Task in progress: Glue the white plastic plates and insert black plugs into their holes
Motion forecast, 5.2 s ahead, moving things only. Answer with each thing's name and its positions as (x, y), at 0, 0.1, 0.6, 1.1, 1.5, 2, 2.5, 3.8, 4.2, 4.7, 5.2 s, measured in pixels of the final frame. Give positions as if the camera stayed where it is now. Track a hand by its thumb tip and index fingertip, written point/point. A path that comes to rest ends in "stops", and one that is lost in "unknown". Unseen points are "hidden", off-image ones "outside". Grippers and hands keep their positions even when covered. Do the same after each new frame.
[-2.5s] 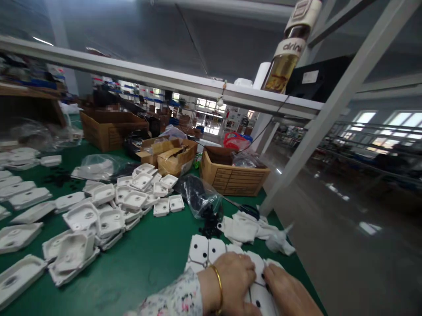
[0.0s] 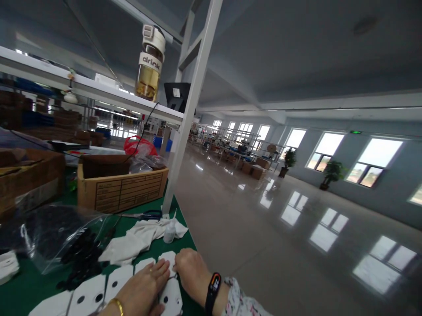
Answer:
small black plug: hidden hidden hidden hidden (103, 261) outside outside outside outside outside hidden
left hand: (155, 313)/(172, 271) (154, 314)/(172, 271) (162, 315)/(174, 271) outside outside/(36, 294) outside/(47, 313) outside/(47, 293) outside/(45, 296) outside outside/(54, 299) outside/(52, 295)
right hand: (178, 267)/(178, 268) (177, 271)/(177, 273) (180, 275)/(177, 278) (114, 263)/(106, 267) (101, 264)/(106, 265) outside outside outside outside outside outside

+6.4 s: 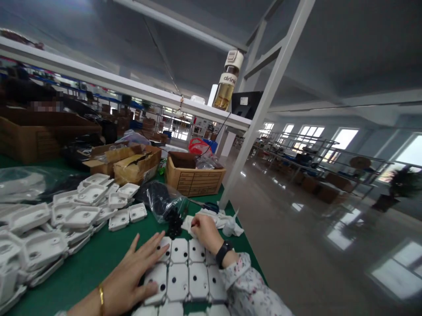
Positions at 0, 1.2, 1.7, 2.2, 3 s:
left hand: (162, 288)/(171, 249) (174, 299)/(169, 294) unknown

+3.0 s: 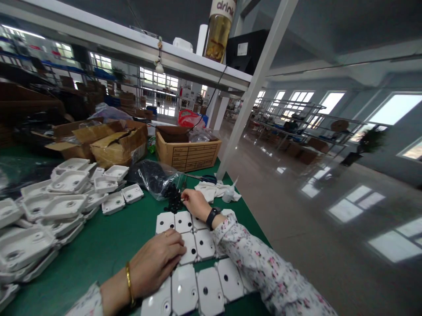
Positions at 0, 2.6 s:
right hand: (184, 202)/(183, 201) (209, 239)/(216, 234)

